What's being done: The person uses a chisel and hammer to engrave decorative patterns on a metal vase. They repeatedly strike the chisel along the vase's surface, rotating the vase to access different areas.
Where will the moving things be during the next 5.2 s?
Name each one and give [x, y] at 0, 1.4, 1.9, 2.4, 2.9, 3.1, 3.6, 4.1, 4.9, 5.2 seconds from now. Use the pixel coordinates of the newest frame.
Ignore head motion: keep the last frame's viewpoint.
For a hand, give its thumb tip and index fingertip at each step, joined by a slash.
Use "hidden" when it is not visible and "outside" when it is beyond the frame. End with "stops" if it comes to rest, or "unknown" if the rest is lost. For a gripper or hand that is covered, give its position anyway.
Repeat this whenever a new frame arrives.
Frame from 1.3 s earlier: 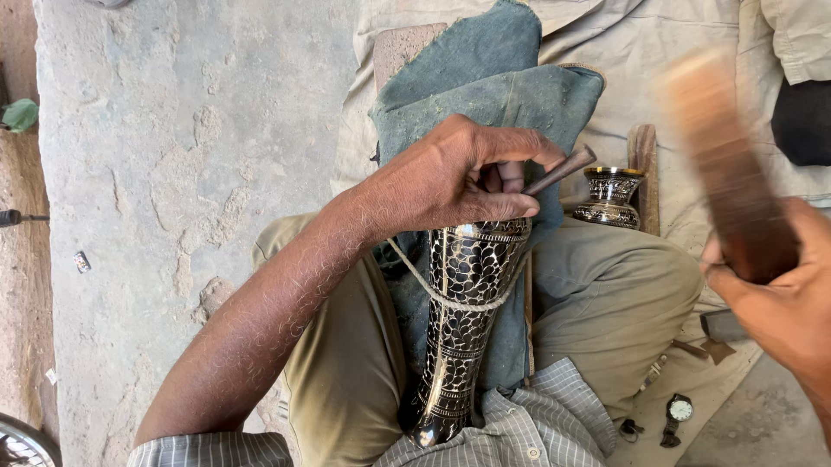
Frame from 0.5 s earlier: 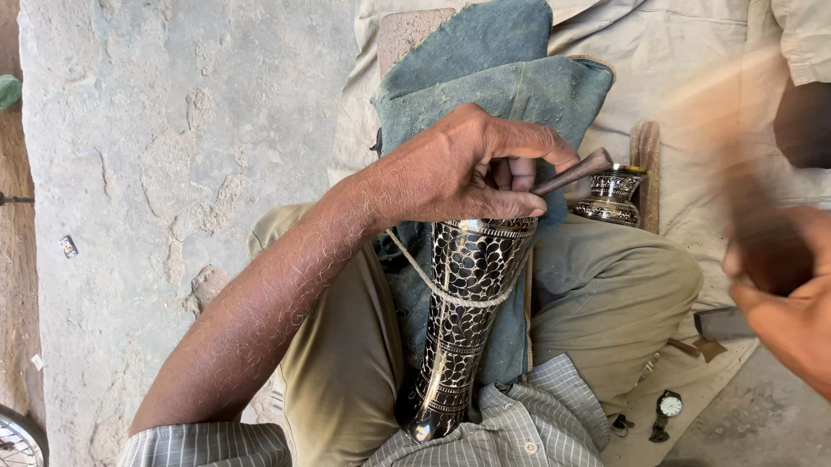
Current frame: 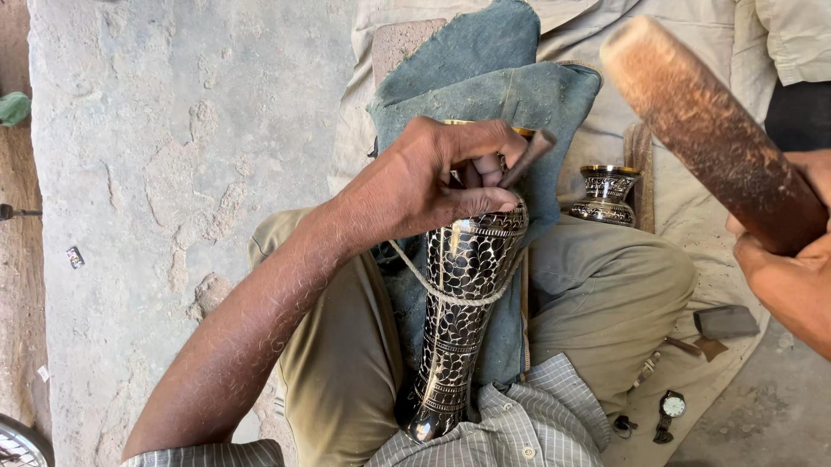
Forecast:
metal chisel: [525, 161] [537, 159] [535, 161] [540, 163] [507, 148] [505, 149] [512, 155] [520, 151] [526, 155] [529, 156]
wooden mallet stick: [721, 143] [695, 158] [732, 147] [785, 131] [795, 260] [715, 130] [806, 156] [797, 138] [704, 147] [796, 125]
left hand: [513, 208]/[520, 161] [524, 206]/[545, 146] [521, 207]/[550, 151] [525, 209]/[553, 154] [506, 195]/[500, 162] [505, 200]/[492, 164] [504, 202]/[520, 141] [510, 201]/[532, 137] [519, 203]/[540, 144] [517, 203]/[545, 144]
right hand: [734, 226]/[729, 218] [726, 234]/[730, 209] [732, 230]/[735, 221] [742, 233]/[741, 228] [759, 225]/[764, 225] [746, 205]/[752, 197] [749, 207]/[758, 180] [750, 213]/[755, 191] [757, 214]/[757, 199] [761, 213]/[759, 202]

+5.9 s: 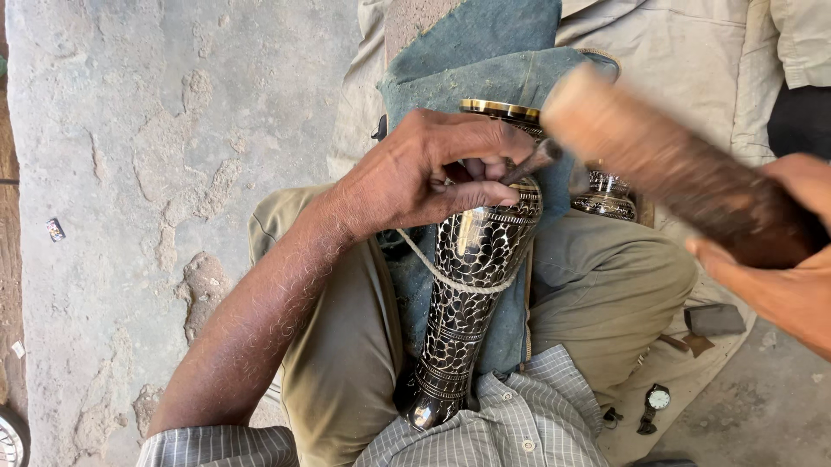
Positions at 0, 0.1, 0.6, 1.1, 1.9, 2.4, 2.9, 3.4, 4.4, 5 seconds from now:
metal chisel: [528, 165] [540, 162] [534, 142] [547, 162] [551, 156] [552, 151] [561, 159] [568, 177] [476, 51] [383, 78]
wooden mallet stick: [682, 175] [807, 235] [798, 273] [730, 199] [692, 193] [744, 216] [714, 209] [740, 242] [579, 337] [579, 337]
tall engraved black and brass vase: [473, 269] [473, 269] [473, 269] [473, 269] [473, 269] [473, 269] [473, 269] [473, 269] [495, 263] [485, 274]
left hand: [520, 201]/[538, 158] [523, 200]/[551, 148] [524, 190]/[528, 141] [522, 208]/[550, 150] [533, 200]/[557, 137] [534, 187]/[544, 145] [531, 197]/[555, 148] [541, 205]/[559, 172] [496, 23]/[501, 34] [397, 59]/[411, 71]
right hand: [708, 238]/[723, 211] [718, 232]/[746, 233] [719, 221]/[747, 255] [679, 266]/[698, 227] [684, 263]/[709, 260] [673, 277]/[699, 255] [669, 270]/[691, 244] [654, 284]/[680, 275] [536, 146]/[499, 136] [517, 250]/[536, 206]

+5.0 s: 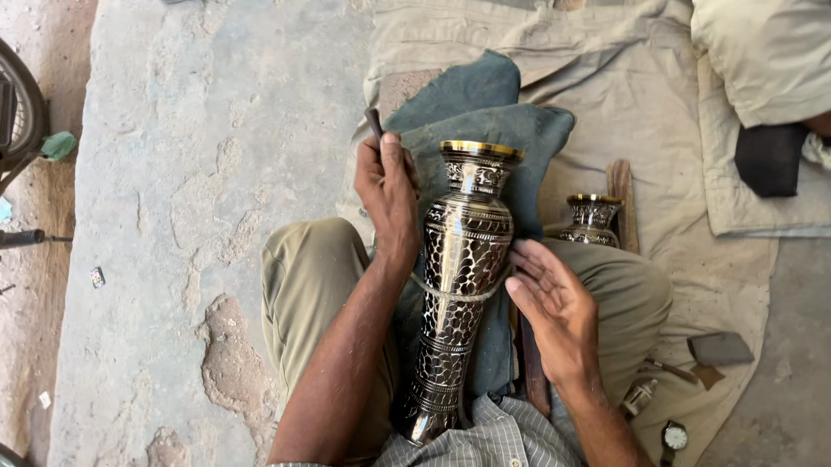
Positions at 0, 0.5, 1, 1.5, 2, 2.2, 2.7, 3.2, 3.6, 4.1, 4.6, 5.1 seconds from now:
metal chisel: [378, 134] [363, 134] [360, 239] [498, 273] [490, 195] [514, 197] [506, 195] [500, 190] [499, 189] [506, 194] [508, 197] [530, 202]
wooden mallet stick: [534, 357] [534, 357] [534, 357] [534, 357] [541, 311] [618, 259] [739, 187] [719, 175] [705, 179] [722, 164] [729, 184] [667, 249]
left hand: [388, 117]/[402, 126] [378, 143]/[392, 149] [353, 260]/[361, 235] [512, 279]/[514, 278] [484, 229]/[497, 194] [502, 229]/[516, 193] [495, 228]/[513, 192] [485, 221]/[505, 183] [484, 216]/[503, 180] [486, 224]/[507, 186] [489, 222]/[510, 186] [506, 218]/[533, 188]
right hand: [509, 281]/[525, 240] [524, 248]/[531, 221] [517, 252]/[528, 223] [526, 243]/[533, 218] [501, 362]/[529, 306] [551, 354]/[575, 301] [624, 294]/[644, 267] [631, 274]/[632, 246] [616, 280]/[613, 248] [615, 275]/[619, 251] [611, 279]/[612, 244] [597, 292]/[606, 267]

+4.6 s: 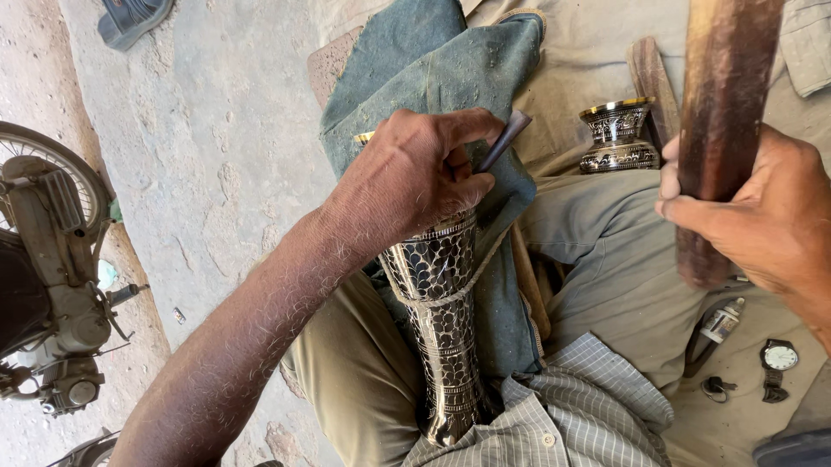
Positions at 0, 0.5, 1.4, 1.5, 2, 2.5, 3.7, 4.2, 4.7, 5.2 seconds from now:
metal chisel: [501, 143] [535, 136] [381, 226] [410, 204] [486, 139] [502, 138] [504, 136] [494, 142] [497, 146] [484, 140]
wooden mallet stick: [722, 123] [705, 173] [651, 218] [652, 240] [717, 222] outside [780, 10] [659, 83] [670, 51] outside
left hand: [487, 180]/[501, 129] [511, 164]/[534, 118] [397, 249]/[382, 224] [426, 235]/[415, 203] [489, 191]/[489, 109] [505, 188]/[513, 107] [506, 193]/[514, 107] [494, 193]/[501, 116] [494, 199]/[506, 114] [486, 194]/[493, 146]
right hand: [662, 196]/[655, 153] [657, 206]/[663, 174] [653, 228]/[693, 193] [658, 242]/[691, 210] [737, 260]/[757, 202] outside outside [797, 107]/[806, 75] [796, 111]/[810, 63] outside

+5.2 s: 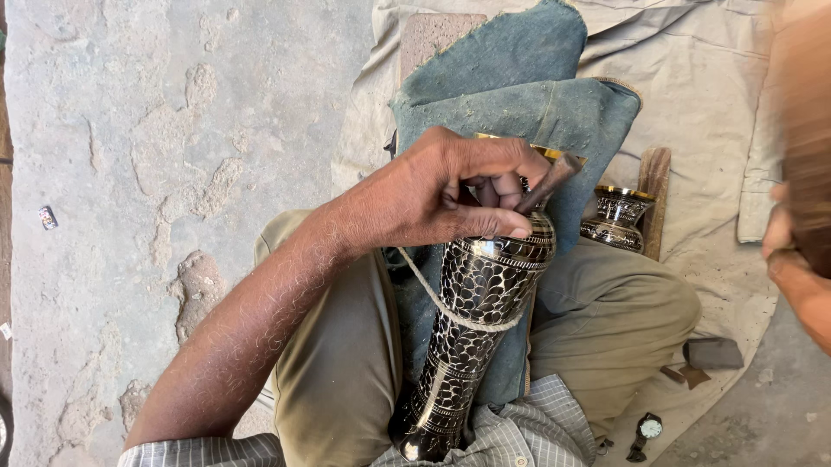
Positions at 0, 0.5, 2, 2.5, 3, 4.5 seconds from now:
metal chisel: [545, 185] [549, 185] [553, 190] [533, 167] [543, 171] [546, 172]
wooden mallet stick: [805, 149] [808, 152] [817, 145] [797, 112] [735, 156] outside
left hand: [527, 234]/[547, 194] [527, 232]/[560, 180] [530, 235]/[567, 174] [524, 218]/[538, 167] [530, 222]/[565, 152] [528, 220]/[561, 154]
right hand: [758, 245]/[777, 222] [764, 239]/[773, 214] [749, 239]/[745, 226] [780, 225]/[779, 203] [793, 219]/[794, 183] [785, 207]/[798, 175]

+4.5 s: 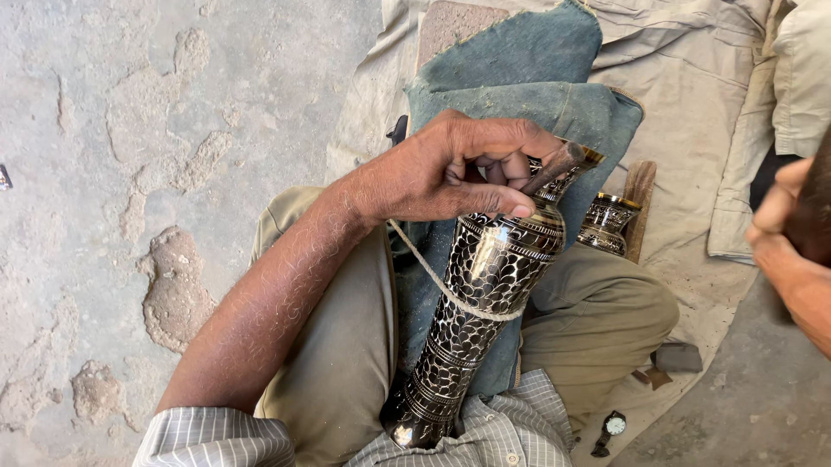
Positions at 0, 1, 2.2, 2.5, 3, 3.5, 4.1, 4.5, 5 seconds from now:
metal chisel: [549, 173] [532, 173] [544, 189] [551, 197] [544, 171] [559, 202] [560, 182] [545, 184] [552, 189]
wooden mallet stick: [813, 214] [790, 169] [742, 176] [811, 218] [771, 294] [757, 321] [583, 322] [680, 287] [653, 232]
left hand: [528, 218]/[564, 157] [516, 215]/[535, 168] [530, 224]/[562, 174] [535, 225]/[533, 204] [530, 215]/[550, 151] [530, 233]/[565, 189] [536, 223]/[557, 182] [520, 216]/[545, 177] [527, 226]/[558, 176]
right hand: [751, 226]/[765, 197] [707, 257]/[732, 239] [705, 282]/[718, 259] [697, 297]/[745, 272] [726, 247]/[737, 266] [698, 287]/[705, 302] [551, 329]/[563, 308] [589, 334]/[616, 310] [635, 290]/[642, 254]

